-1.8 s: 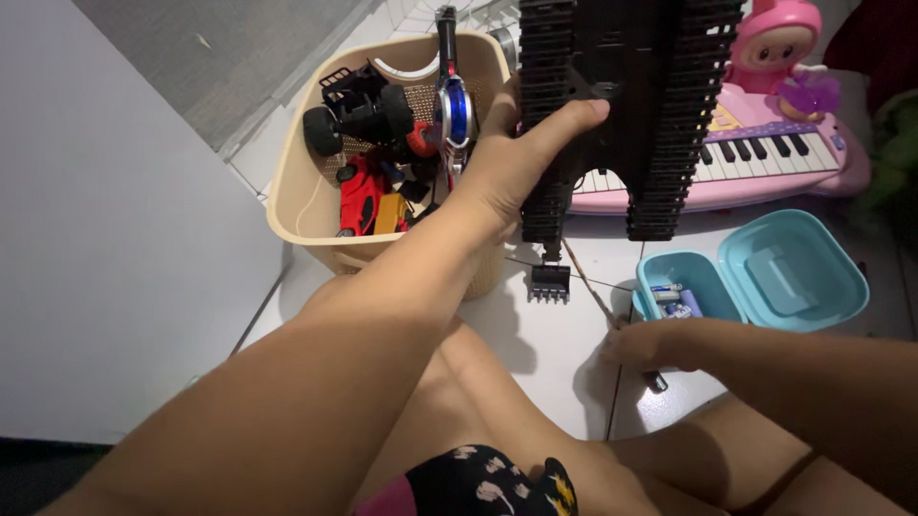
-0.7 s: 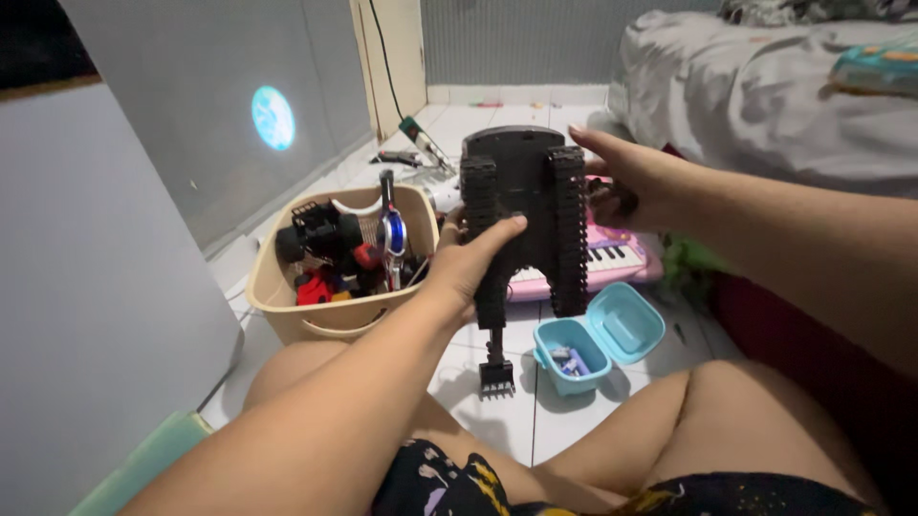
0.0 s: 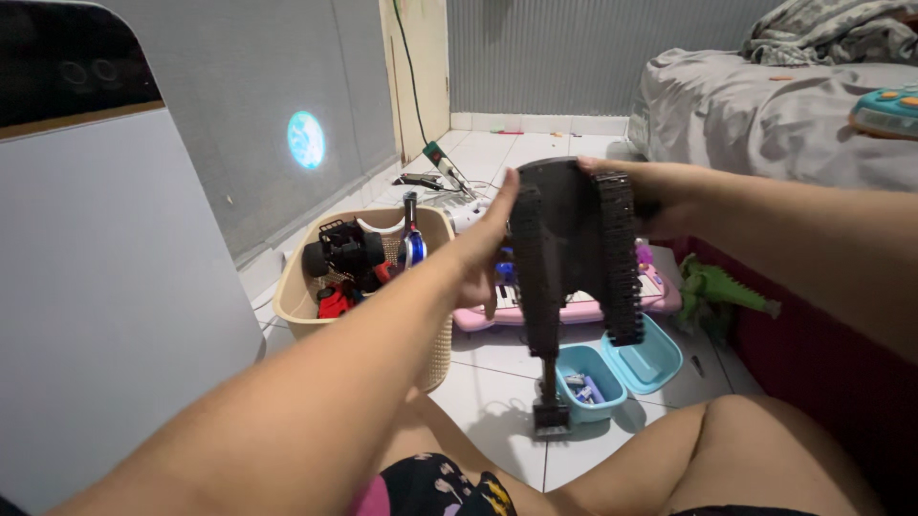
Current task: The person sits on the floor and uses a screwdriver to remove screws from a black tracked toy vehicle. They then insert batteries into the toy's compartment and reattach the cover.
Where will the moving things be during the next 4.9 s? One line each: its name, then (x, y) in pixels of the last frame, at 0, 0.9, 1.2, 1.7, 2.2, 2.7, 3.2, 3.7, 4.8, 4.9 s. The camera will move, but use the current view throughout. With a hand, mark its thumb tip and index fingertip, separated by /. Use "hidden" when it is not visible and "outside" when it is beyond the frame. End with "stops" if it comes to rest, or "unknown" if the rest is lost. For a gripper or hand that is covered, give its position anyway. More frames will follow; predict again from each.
black tracked toy excavator: (574, 254) (516, 263) (488, 248) (491, 248) (495, 244) (500, 244) stops
long screwdriver with dark green handle: hidden (565, 201) (595, 196) (605, 200) (618, 218) (623, 235) (630, 235) (626, 223) stops
left hand: (500, 166)/(546, 235) (477, 224)/(480, 234) (453, 221)/(452, 226) (457, 216)/(455, 219) (467, 209)/(466, 213) (472, 204)/(470, 210) (473, 210)/(472, 211) (471, 223)/(471, 223) (471, 222)/(453, 216) (471, 222)/(452, 215)
right hand: (582, 160)/(576, 191) (575, 205)/(565, 204) (629, 213)/(610, 207) (656, 213)/(634, 210) (656, 227)/(642, 224) (662, 251)/(648, 244) (686, 262)/(680, 247) (684, 247)/(677, 234) (682, 238)/(677, 226) (683, 239)/(676, 228)

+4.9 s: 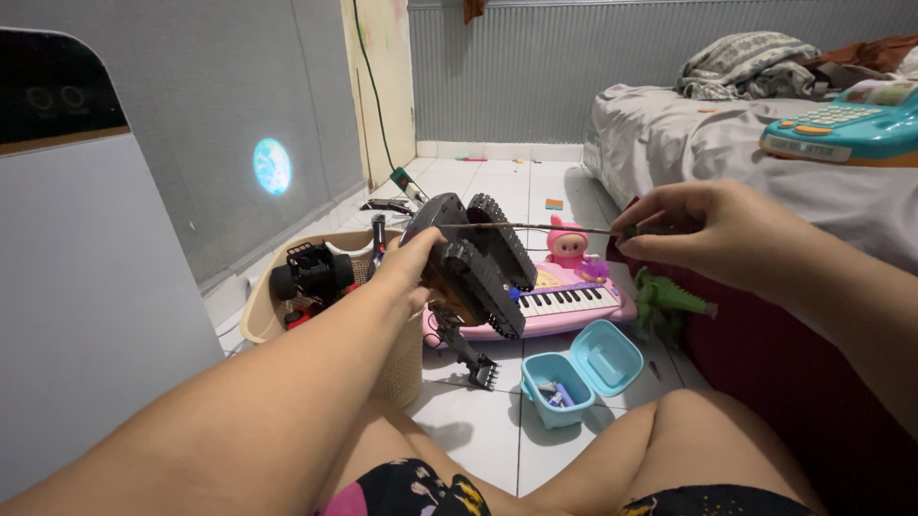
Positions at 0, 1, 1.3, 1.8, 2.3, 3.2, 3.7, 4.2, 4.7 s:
right hand: (624, 245)/(620, 236) (624, 240)/(616, 226) (625, 229)/(634, 212) (625, 223)/(642, 223) (627, 232)/(655, 221) (622, 209)/(655, 220) (626, 228)/(673, 219) (633, 214)/(652, 221) (626, 210)/(647, 239)

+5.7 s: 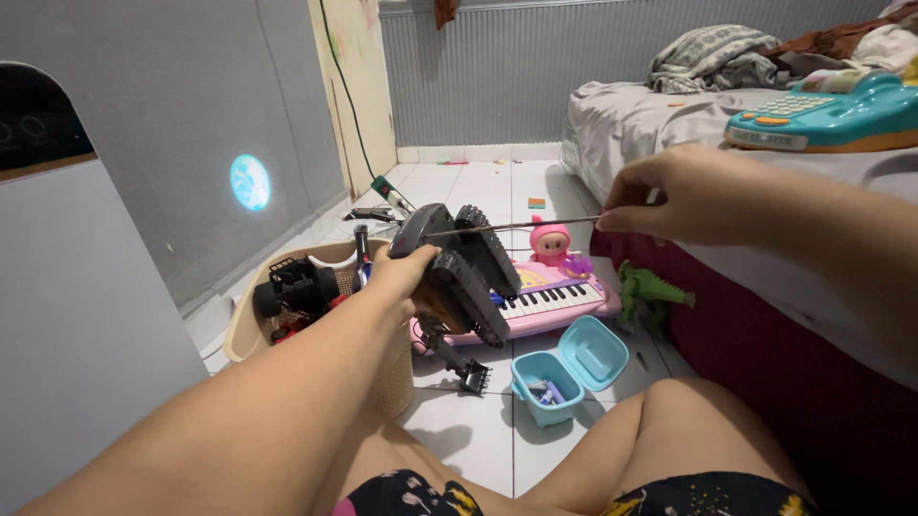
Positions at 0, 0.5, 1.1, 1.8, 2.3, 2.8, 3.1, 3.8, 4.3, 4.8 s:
long screwdriver with dark green handle: (568, 221) (569, 220) (568, 232) (570, 219) (569, 234) (567, 233) (570, 236) (566, 239) (563, 230) (565, 244)
right hand: (605, 227)/(622, 220) (604, 211)/(629, 226) (597, 217)/(625, 248) (601, 219)/(625, 221) (602, 241)/(627, 233) (590, 247)/(616, 229) (590, 224)/(619, 248) (591, 249)/(618, 242) (593, 236)/(625, 240) (590, 238)/(612, 233)

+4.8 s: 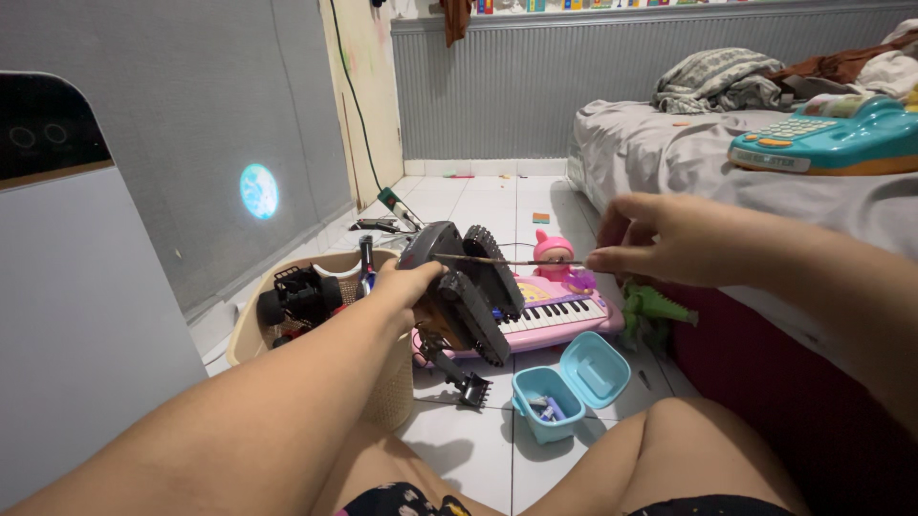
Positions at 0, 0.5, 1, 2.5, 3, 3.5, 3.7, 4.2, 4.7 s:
right hand: (593, 259)/(614, 253) (593, 275)/(619, 262) (593, 262)/(621, 281) (581, 257)/(594, 270) (615, 272)/(603, 281) (614, 272)/(599, 279) (614, 259)/(616, 272) (618, 256)/(611, 265) (605, 261)/(629, 275)

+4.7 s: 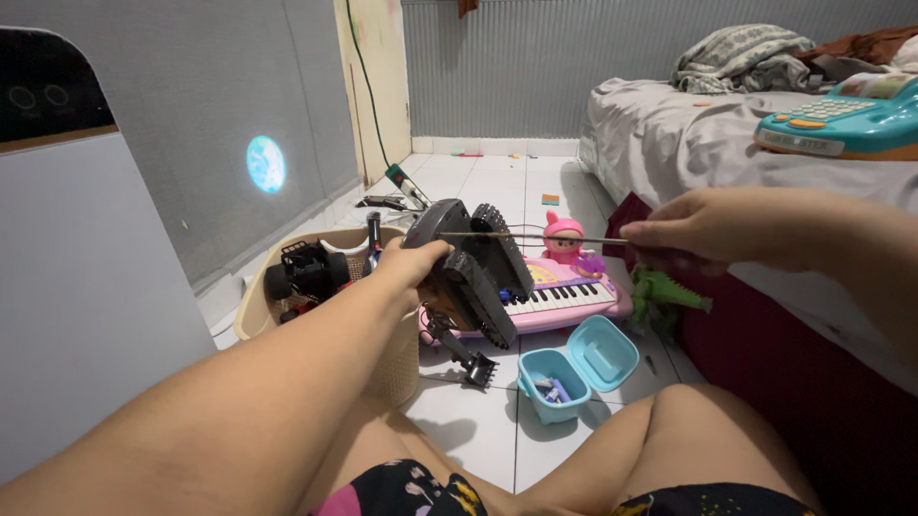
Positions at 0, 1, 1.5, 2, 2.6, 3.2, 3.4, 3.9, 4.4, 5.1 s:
black tracked toy excavator: (469, 271) (466, 271) (467, 271) (468, 271) (494, 279) (482, 277) (481, 277) (480, 279) (482, 281) (471, 272)
long screwdriver with dark green handle: (588, 239) (580, 251) (582, 250) (587, 221) (487, 187) (444, 201) (444, 204) (422, 215) (407, 219) (600, 336)
left hand: (448, 247)/(425, 239) (448, 247)/(424, 238) (447, 248)/(425, 239) (449, 248)/(427, 239) (481, 252)/(462, 236) (460, 245)/(445, 238) (461, 247)/(445, 238) (462, 247)/(446, 238) (460, 246)/(448, 240) (450, 248)/(427, 239)
right hand: (621, 239)/(644, 254) (617, 263)/(645, 265) (613, 252)/(637, 266) (609, 261)/(636, 250) (496, 239)/(508, 241) (455, 239)/(469, 241) (458, 240)/(468, 242) (460, 245)/(473, 233) (459, 247)/(467, 230) (598, 327)/(597, 332)

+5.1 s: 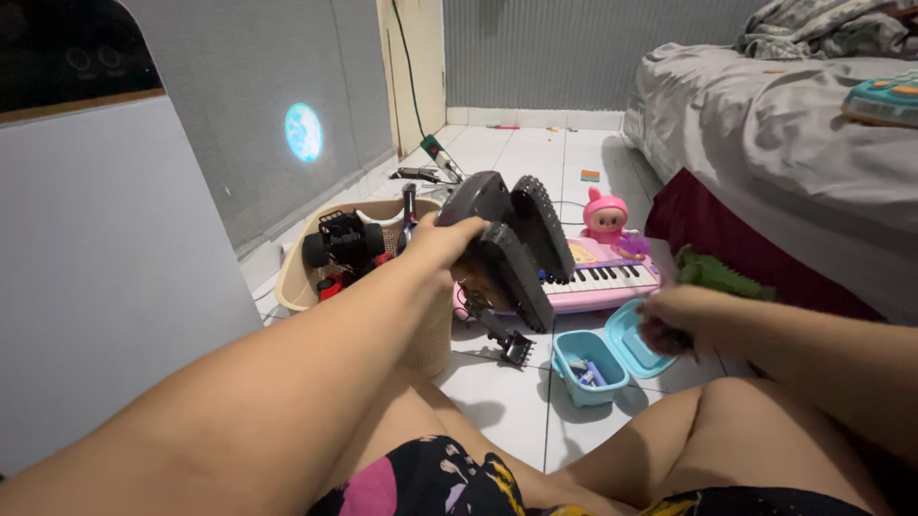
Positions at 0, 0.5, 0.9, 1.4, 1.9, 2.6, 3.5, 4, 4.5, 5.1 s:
long screwdriver with dark green handle: (645, 322) (554, 368) (559, 372) (539, 371) (545, 347) (545, 355) stops
left hand: (484, 224)/(460, 214) (474, 232)/(460, 225) (469, 230)/(452, 221) (482, 233)/(463, 224) (486, 234)/(470, 221) (500, 223)/(482, 210) (498, 233)/(485, 221) (501, 219)/(488, 232) (492, 210)/(482, 231) (487, 204)/(476, 234)
right hand: (636, 312)/(635, 317) (569, 383)/(575, 388) (569, 393)/(563, 383) (562, 354)/(566, 358) (554, 344)/(545, 335) (555, 187)/(556, 197) (514, 201)/(520, 216) (511, 207)/(518, 223) (510, 203)/(516, 206) (514, 207)/(527, 204)

